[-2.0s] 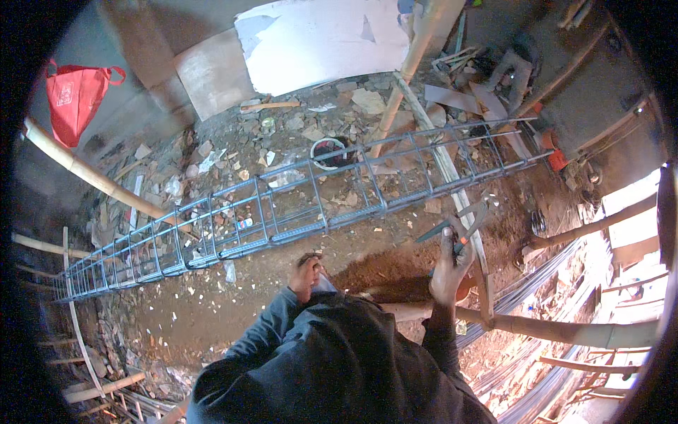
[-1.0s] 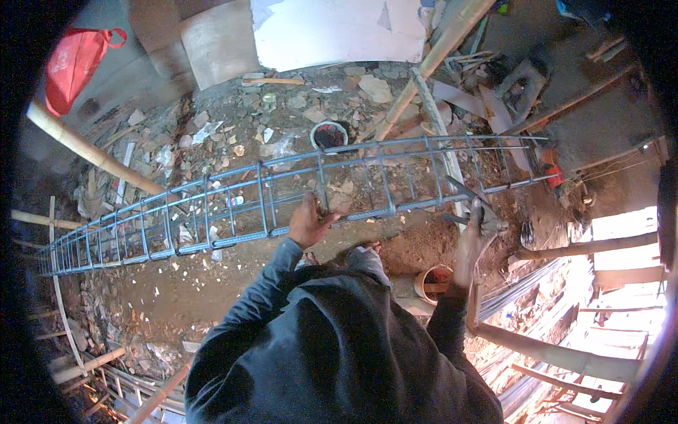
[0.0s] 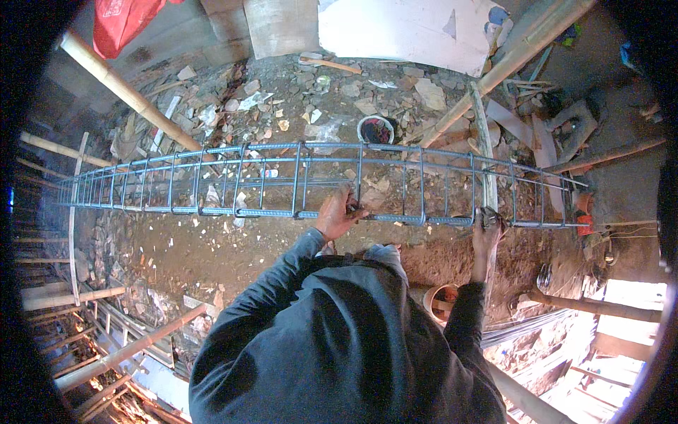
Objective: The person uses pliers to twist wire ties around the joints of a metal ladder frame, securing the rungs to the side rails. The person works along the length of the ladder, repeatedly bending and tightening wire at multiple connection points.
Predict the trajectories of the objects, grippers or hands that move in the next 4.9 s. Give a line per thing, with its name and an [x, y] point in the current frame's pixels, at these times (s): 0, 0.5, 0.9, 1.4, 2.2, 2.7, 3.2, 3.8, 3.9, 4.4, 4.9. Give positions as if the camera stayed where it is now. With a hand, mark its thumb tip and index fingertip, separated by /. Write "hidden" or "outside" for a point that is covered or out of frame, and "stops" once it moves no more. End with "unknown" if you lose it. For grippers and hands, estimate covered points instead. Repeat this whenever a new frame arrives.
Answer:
thin tie wire: hidden hidden [365, 246] [355, 257] [375, 253] [402, 222] [358, 220] [357, 226] stops
left hand: [366, 213]/[352, 193] [331, 196]/[339, 204] [361, 248]/[363, 248] [343, 258]/[344, 257] [354, 261]/[361, 253] [341, 253]/[342, 233] [349, 220]/[353, 222] [349, 234]/[354, 232] [351, 230]/[356, 232] [346, 231]/[352, 234] [349, 236]/[354, 231]
right hand: [477, 211]/[485, 206] [477, 218]/[492, 212] [373, 250]/[370, 242] [374, 264]/[372, 257] [389, 258]/[390, 251] [406, 220]/[409, 216] [366, 213]/[370, 209] [366, 232]/[368, 228] [365, 234]/[367, 228] [355, 246]/[360, 231] [361, 229]/[364, 231]

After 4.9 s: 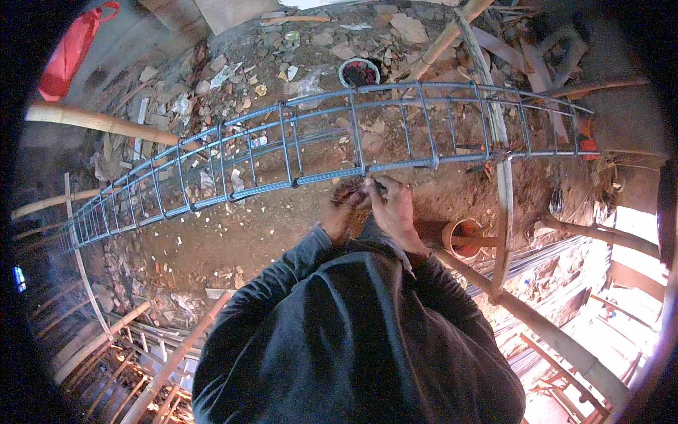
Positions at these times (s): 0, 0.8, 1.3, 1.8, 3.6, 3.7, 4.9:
metal pliers with orange-trimmed handles: [494, 158] [494, 158] [494, 158] [494, 158] [371, 212] [372, 212] [374, 205]
left hand: [357, 191]/[361, 185] [357, 185]/[359, 183] [346, 182]/[351, 184] [339, 199]/[342, 206] [358, 229]/[364, 227] [359, 230]/[364, 228] [396, 208]/[401, 204]
right hand: [369, 182]/[372, 183] [377, 180]/[376, 173] [393, 183]/[396, 180] [468, 174]/[479, 169] [385, 244]/[368, 223] [384, 246]/[367, 226] [386, 253]/[389, 228]

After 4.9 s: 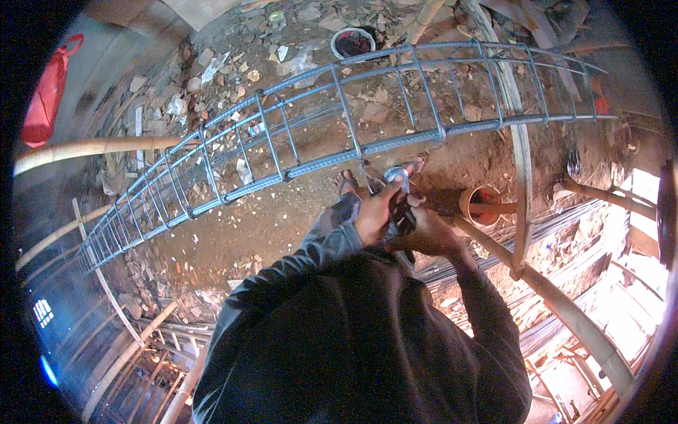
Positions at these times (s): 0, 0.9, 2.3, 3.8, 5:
metal pliers with orange-trimmed handles: [379, 187] [364, 187] [379, 182] [378, 196] [388, 185]
left hand: [403, 189]/[409, 183] [396, 194]/[396, 193] [414, 177]/[417, 168] [397, 189]/[405, 198] [405, 201]/[404, 178]
right hand: [395, 240]/[397, 211] [381, 223]/[377, 211] [408, 223]/[412, 205] [393, 234]/[380, 232] [387, 226]/[383, 220]

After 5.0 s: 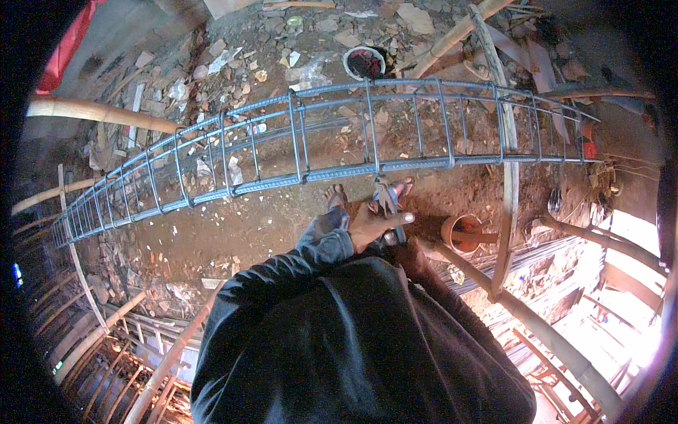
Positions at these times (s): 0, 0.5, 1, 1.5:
left hand: [408, 218]/[407, 197] [405, 193]/[420, 198] [400, 198]/[408, 212] [387, 254]/[398, 225]
right hand: [387, 240]/[382, 234] [388, 249]/[388, 231] [390, 234]/[390, 216] [396, 233]/[384, 241]

